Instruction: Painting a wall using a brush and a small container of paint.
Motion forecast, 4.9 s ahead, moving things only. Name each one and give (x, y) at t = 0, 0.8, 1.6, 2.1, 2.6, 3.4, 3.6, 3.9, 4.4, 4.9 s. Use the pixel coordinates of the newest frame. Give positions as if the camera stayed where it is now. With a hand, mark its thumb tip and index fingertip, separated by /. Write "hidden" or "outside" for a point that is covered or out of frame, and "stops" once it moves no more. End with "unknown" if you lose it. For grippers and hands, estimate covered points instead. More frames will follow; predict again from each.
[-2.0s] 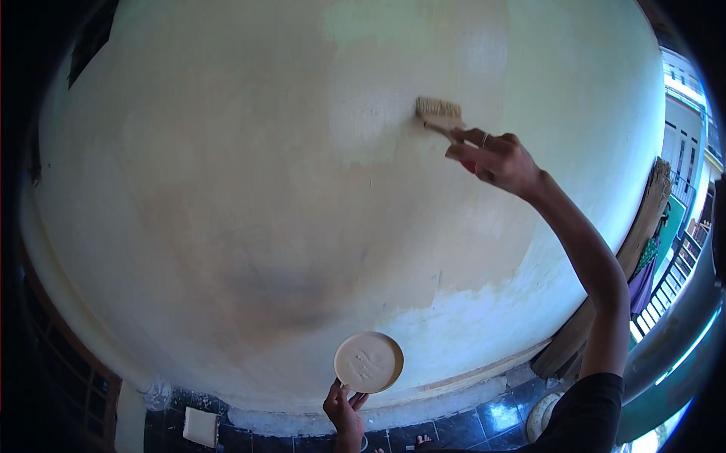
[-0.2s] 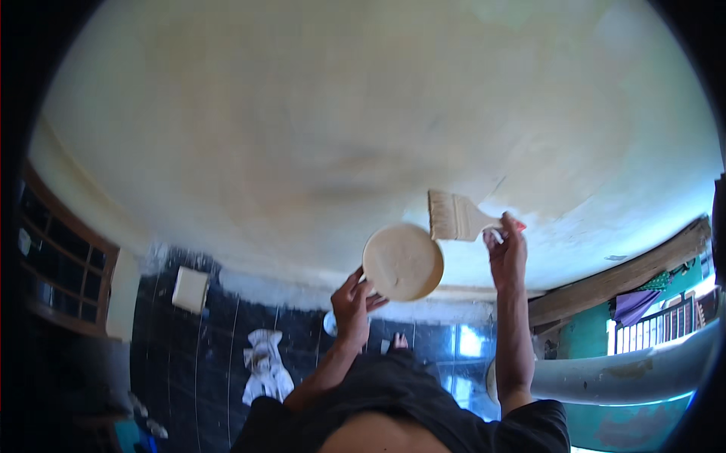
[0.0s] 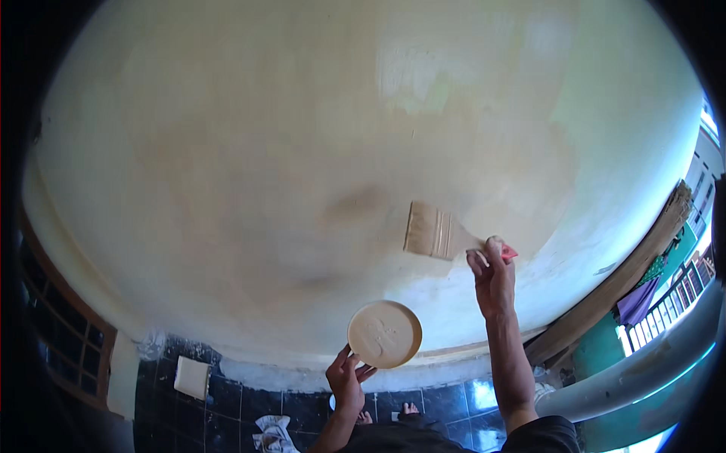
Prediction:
wide paintbrush with red-tipped handle: (451, 237) (580, 1) (543, 62) (577, 34) outside (563, 22) outside (475, 130) (427, 181) (444, 202)
right hand: (492, 238)/(490, 236) (592, 17)/(599, 9) (562, 100)/(558, 90) (588, 72)/(584, 58) outside (574, 47)/(574, 40) (575, 18)/(574, 4) (495, 148)/(493, 134) (448, 199)/(438, 198) (463, 222)/(451, 217)

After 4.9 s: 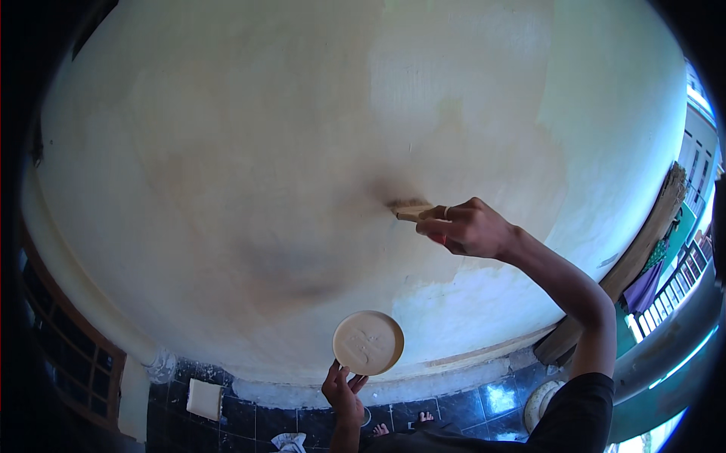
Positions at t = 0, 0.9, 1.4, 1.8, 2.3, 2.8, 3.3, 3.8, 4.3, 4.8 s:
wide paintbrush with red-tipped handle: (416, 214) (487, 62) (516, 63) (506, 48) (424, 52) (449, 156) (391, 336) (388, 346) (381, 349) (426, 289)
round shallow paint dish: (368, 343) (376, 342) (376, 340) (377, 340) (373, 338) (372, 347) (382, 346) (382, 353) (381, 353) (379, 346)
right hand: (440, 232)/(424, 228) (509, 104)/(502, 91) (536, 103)/(529, 92) (529, 62)/(526, 49) (451, 48)/(441, 35) (474, 184)/(464, 178) (402, 319)/(416, 299) (410, 335)/(406, 326) (403, 336)/(401, 330) (448, 298)/(443, 294)

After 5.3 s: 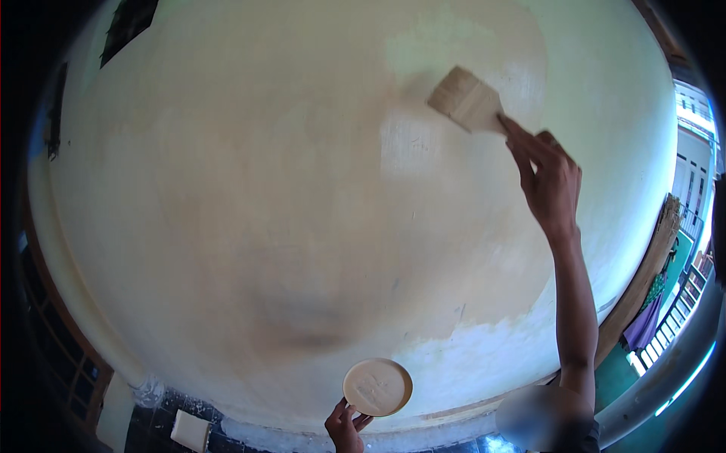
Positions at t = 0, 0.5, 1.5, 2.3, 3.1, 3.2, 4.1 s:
wide paintbrush with red-tipped handle: (479, 110) (468, 23) (397, 383) (508, 77) (437, 122) (444, 61) (395, 99)
left hand: (348, 405)/(347, 396) (344, 402)/(341, 392) (366, 410)/(362, 397) (353, 406)/(352, 397) (344, 397)/(343, 389) (347, 395)/(347, 387) (343, 400)/(342, 390)
right hand: (515, 143)/(508, 119) (498, 38)/(494, 37) (425, 376)/(411, 376) (543, 105)/(536, 89) (461, 132)/(458, 135) (475, 61)/(470, 64) (436, 113)/(436, 115)

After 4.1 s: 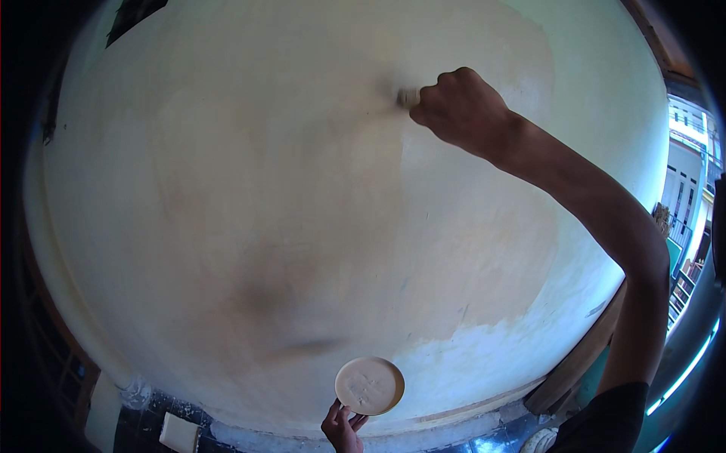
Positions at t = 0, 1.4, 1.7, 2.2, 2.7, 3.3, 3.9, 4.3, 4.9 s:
wide paintbrush with red-tipped handle: (411, 99) (422, 25) (414, 135) (464, 76) outside (505, 43) outside outside outside
right hand: (451, 116)/(450, 117) (427, 2)/(428, 5) (439, 142)/(439, 144) (492, 73)/(490, 75) outside (535, 46)/(531, 40) outside outside outside

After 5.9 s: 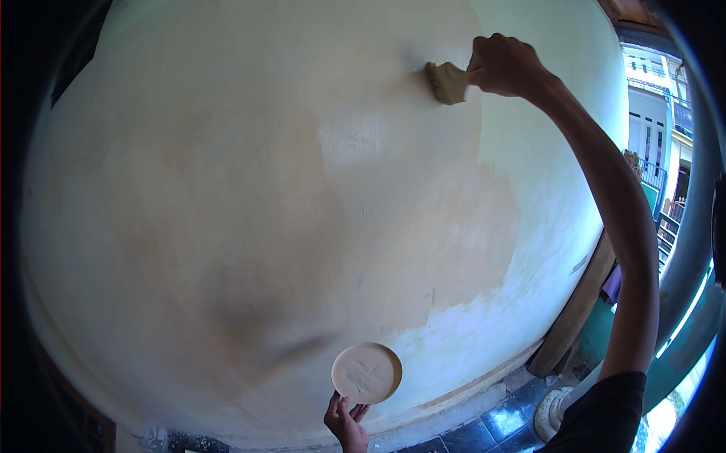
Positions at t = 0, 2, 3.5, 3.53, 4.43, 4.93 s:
wide paintbrush with red-tipped handle: (455, 82) hidden (386, 262) (390, 269) (530, 370) (496, 401)
round shallow paint dish: (366, 373) (365, 375) (364, 376) (365, 376) (441, 402) (467, 419)
left hand: (344, 399)/(341, 389) (342, 396)/(340, 389) (343, 399)/(338, 390) (344, 399)/(338, 390) (426, 427)/(418, 421) (452, 440)/(441, 433)
right hand: (479, 74)/(484, 66) (465, 4)/(463, 3) (408, 282)/(400, 267) (413, 283)/(403, 269) (544, 380)/(542, 373) (517, 377)/(518, 372)

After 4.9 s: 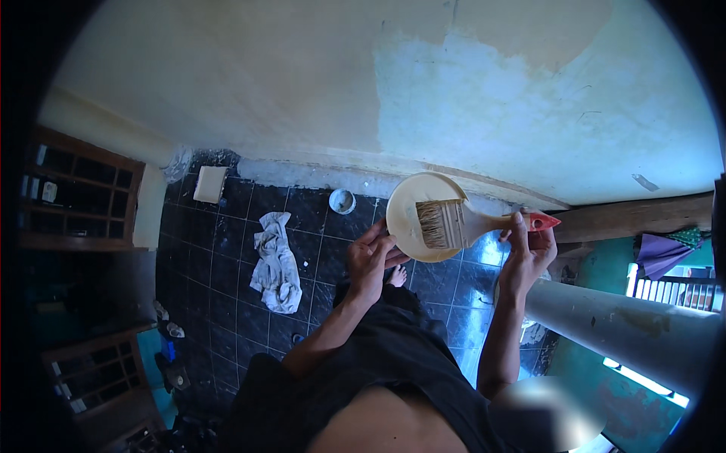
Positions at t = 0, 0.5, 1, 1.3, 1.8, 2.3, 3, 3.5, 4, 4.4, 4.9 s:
wide paintbrush with red-tipped handle: (470, 223) (452, 190) (462, 166) (457, 169) (426, 152) (487, 142) (517, 122) (546, 90) (532, 107) (512, 103) (530, 69)
round shallow paint dish: (428, 217) (418, 203) (417, 173) (407, 160) (392, 147) (399, 139) (398, 161) (385, 165) (388, 170) (386, 168) (393, 167)
left hand: (391, 235)/(389, 215) (384, 223)/(383, 205) (379, 186)/(382, 173) (370, 173)/(375, 162) (355, 160)/(359, 151) (366, 153)/(368, 146) (378, 171)/(378, 164) (368, 175)/(368, 168) (371, 180)/(371, 173) stops
right hand: (517, 214)/(524, 209) (470, 196)/(488, 185) (512, 172)/(516, 173) (494, 193)/(491, 195) (442, 192)/(447, 170) (491, 162)/(470, 169) (511, 144)/(519, 132) (549, 111)/(551, 97) (535, 125)/(536, 115) (529, 125)/(527, 115) (536, 88)/(537, 84)

